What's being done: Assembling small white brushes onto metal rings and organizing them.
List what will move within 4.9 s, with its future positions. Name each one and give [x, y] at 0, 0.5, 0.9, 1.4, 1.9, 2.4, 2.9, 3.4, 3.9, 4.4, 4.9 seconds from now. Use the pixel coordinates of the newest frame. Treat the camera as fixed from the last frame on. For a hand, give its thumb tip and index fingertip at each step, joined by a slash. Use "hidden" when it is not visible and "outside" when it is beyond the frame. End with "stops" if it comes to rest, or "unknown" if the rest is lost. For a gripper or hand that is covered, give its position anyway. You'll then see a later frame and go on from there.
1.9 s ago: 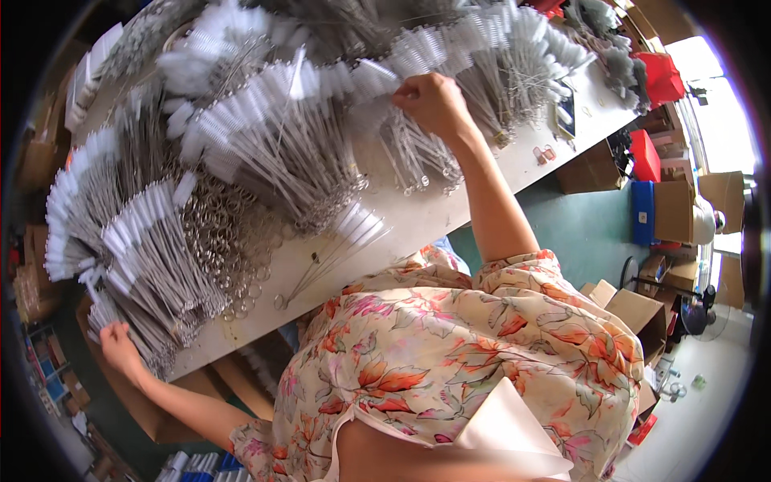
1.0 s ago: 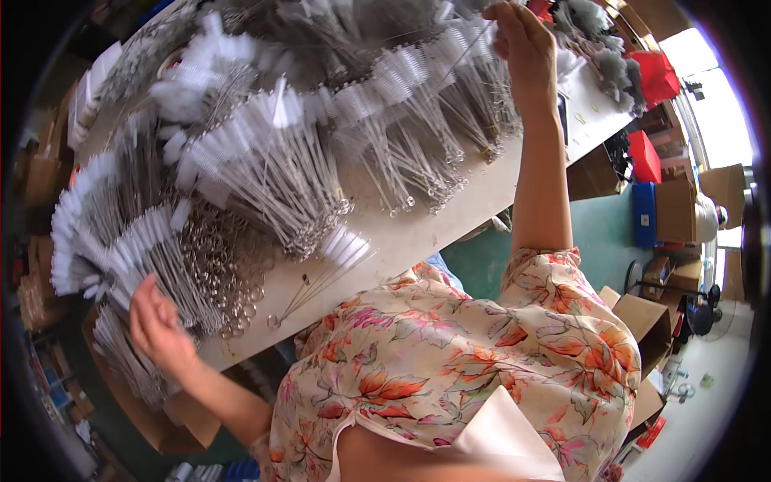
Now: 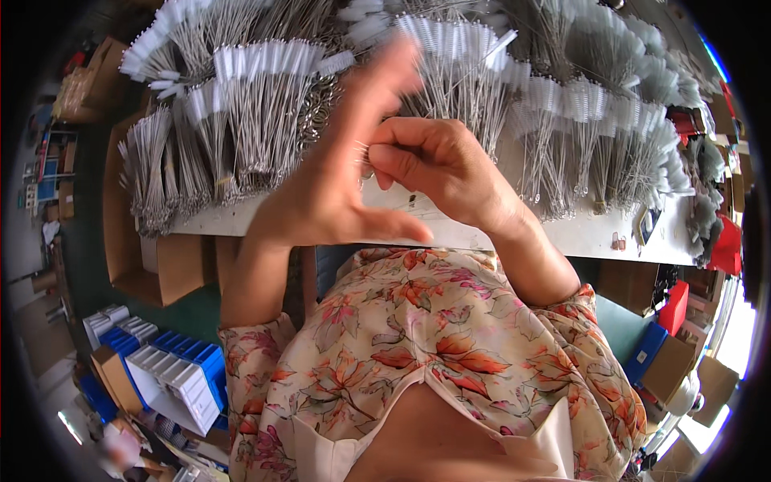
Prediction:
set of white brushes on a metal ring: [418, 209] [418, 209] [398, 206] [353, 173] [372, 173] [373, 160] [352, 142] [365, 158] [293, 189] [262, 282] [281, 332]
bunch of white wire brushes: [366, 154] [521, 211] [439, 215] [373, 191] [398, 190] [382, 162] [361, 140] [368, 160] [277, 223] [257, 289] [280, 333]
left hand: [422, 237]/[398, 49] [388, 226]/[372, 198] [343, 202]/[339, 199] [333, 170]/[356, 151] [341, 160]/[364, 114] [318, 122]/[335, 70] [312, 93]/[331, 87] [326, 118]/[342, 111] [209, 171]/[230, 146] [292, 249]/[291, 251] [304, 326]/[299, 321]
right hand: [378, 155]/[368, 163] [459, 227]/[459, 219] [391, 226]/[389, 219] [381, 192]/[377, 195] [404, 174]/[391, 181] [373, 120]/[366, 121] [378, 123]/[372, 121] [368, 127]/[364, 125] [295, 186]/[296, 169] [337, 221]/[332, 218] [335, 215]/[331, 212]

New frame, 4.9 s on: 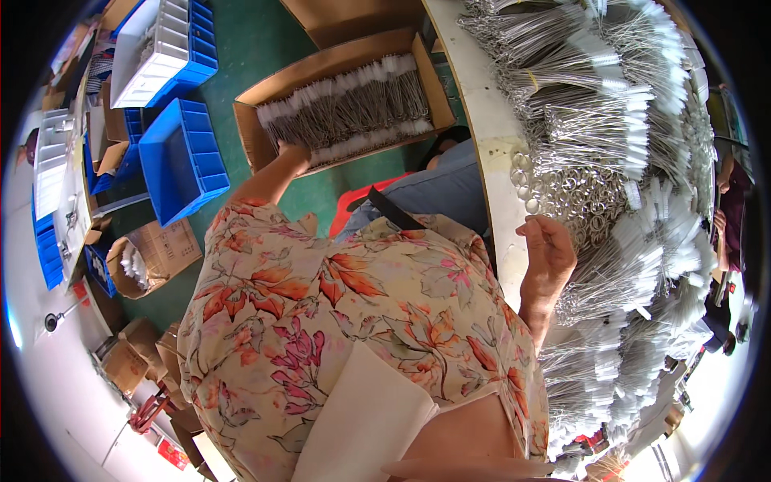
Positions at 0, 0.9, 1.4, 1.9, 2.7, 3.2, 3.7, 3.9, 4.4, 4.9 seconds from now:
bunch of white wire brushes: hidden hidden [684, 270] [678, 315] [677, 342] [617, 368] [656, 381] [651, 379] [673, 399] [687, 318]
left hand: [304, 157]/[306, 149] [645, 54]/[641, 40] [688, 72]/[682, 66] [712, 110]/[705, 114] [633, 114]/[624, 135] [567, 96]/[561, 118] [569, 118]/[563, 140] [562, 130]/[557, 153] [596, 172]/[592, 192] [665, 316]/[670, 307]
right hand: [530, 225]/[531, 219] [643, 336]/[647, 330] [674, 265]/[669, 269] [672, 317]/[669, 313] [678, 345]/[674, 346] [609, 380]/[612, 377] [649, 379]/[651, 379] [646, 374]/[648, 379] [673, 399]/[670, 390] [685, 332]/[686, 320]

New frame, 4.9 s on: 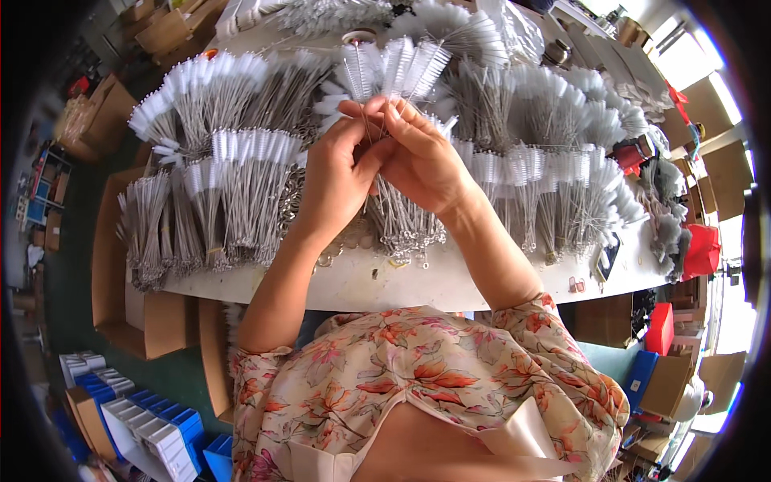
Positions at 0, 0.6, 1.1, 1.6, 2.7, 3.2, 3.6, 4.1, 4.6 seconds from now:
bunch of white wire brushes: [385, 102] [363, 259] [337, 262] [495, 259] [400, 241] [321, 229] [319, 237] [321, 248] [317, 241]
metal ring: hidden hidden hidden hidden [323, 242] [311, 232] [309, 243] [311, 254] [309, 247]
left hand: [390, 138]/[379, 132] [363, 239]/[367, 224] [354, 314]/[350, 223] [352, 257]/[350, 244] [316, 236]/[322, 220] [311, 243]/[301, 214] [307, 247]/[302, 219] [308, 253]/[305, 234] [307, 254]/[295, 228]
right hand: [398, 106]/[376, 114] [382, 166]/[362, 166] [342, 273]/[338, 278] [432, 270]/[433, 271] [341, 264]/[336, 256] [327, 234]/[319, 235] [322, 238]/[323, 237] [323, 248]/[324, 257] [324, 248]/[319, 245]

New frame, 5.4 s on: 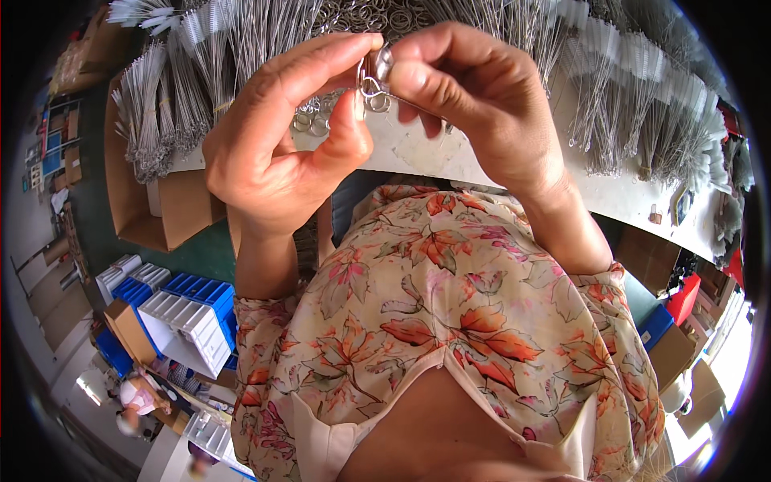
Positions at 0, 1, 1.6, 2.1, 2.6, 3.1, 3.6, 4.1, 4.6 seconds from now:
bunch of white wire brushes: [392, 87] [462, 136] [455, 143] stops
metal ring: [360, 77] [375, 149] stops
bunch of thin white wire brushes: hidden hidden hidden outside outside outside outside outside [405, 106]
left hand: [356, 78]/[347, 35] [171, 73]/[173, 73] [165, 95]/[166, 100] [259, 6]/[254, 10] [264, 8]/[258, 15] outside outside/[299, 3] outside [471, 4]/outside
right hand: [393, 72]/[383, 80] [408, 150]/[394, 146] outside/[539, 3] outside [598, 67]/[603, 69] [705, 97]/[696, 84] [694, 130]/[697, 133] unknown

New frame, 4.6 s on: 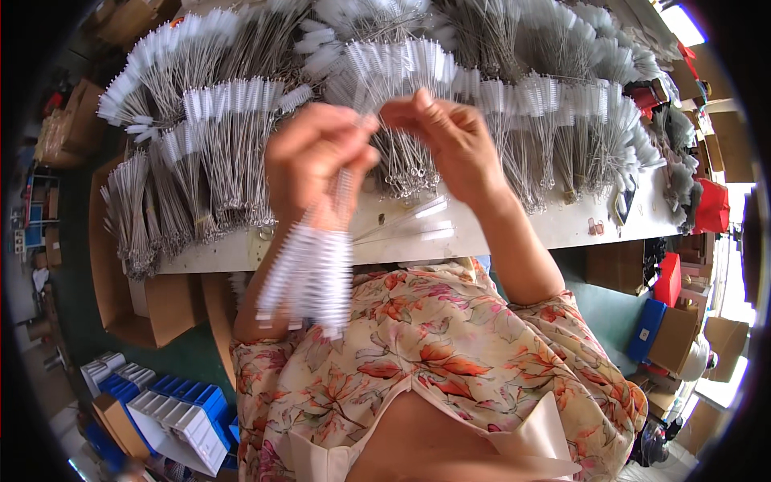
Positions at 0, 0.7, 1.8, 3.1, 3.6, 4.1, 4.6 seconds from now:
bunch of white wire brushes: [398, 225] [398, 225] [318, 213] [278, 210] [247, 349] [231, 364] [289, 334]
metal ring: [322, 248] [322, 248] [311, 220] [247, 230] [217, 384] [198, 381] [283, 335]
bunch of thin white wire brushes: [325, 223] [350, 194] [332, 228] [267, 239] [237, 385] [222, 397] [269, 363]
left hand: [358, 138]/[351, 117] [353, 204]/[342, 174] [297, 220]/[306, 204] [226, 232]/[231, 204] [207, 384]/[212, 375] [192, 383]/[192, 375] [283, 348]/[280, 339]
right hand: [420, 96]/[389, 111] [356, 193]/[358, 208] [343, 228]/[339, 227] [275, 229]/[266, 223] [219, 375]/[217, 370] [212, 372]/[203, 364] [284, 329]/[283, 323]

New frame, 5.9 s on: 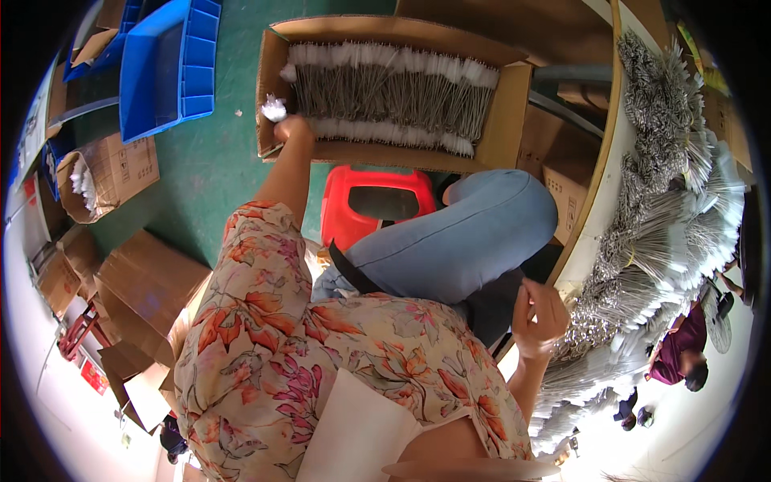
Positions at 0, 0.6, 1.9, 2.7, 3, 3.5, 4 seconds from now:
bunch of white wire brushes: [279, 116] [286, 80] [303, 77] hidden hidden hidden hidden
bunch of thin white wire brushes: [279, 116] [286, 80] [303, 77] hidden hidden hidden hidden
left hand: [305, 135]/[297, 127] [288, 93]/[287, 96] [308, 76]/[298, 63] [349, 96]/[357, 100] [721, 280]/[716, 258] [701, 188]/[704, 176] [696, 295]/[695, 284]
right hand: [530, 287]/[530, 283] [524, 302]/[526, 292] [526, 309]/[529, 301] [526, 288]/[528, 288] [540, 385]/[543, 390] [582, 405]/[584, 401] [618, 371]/[614, 366]

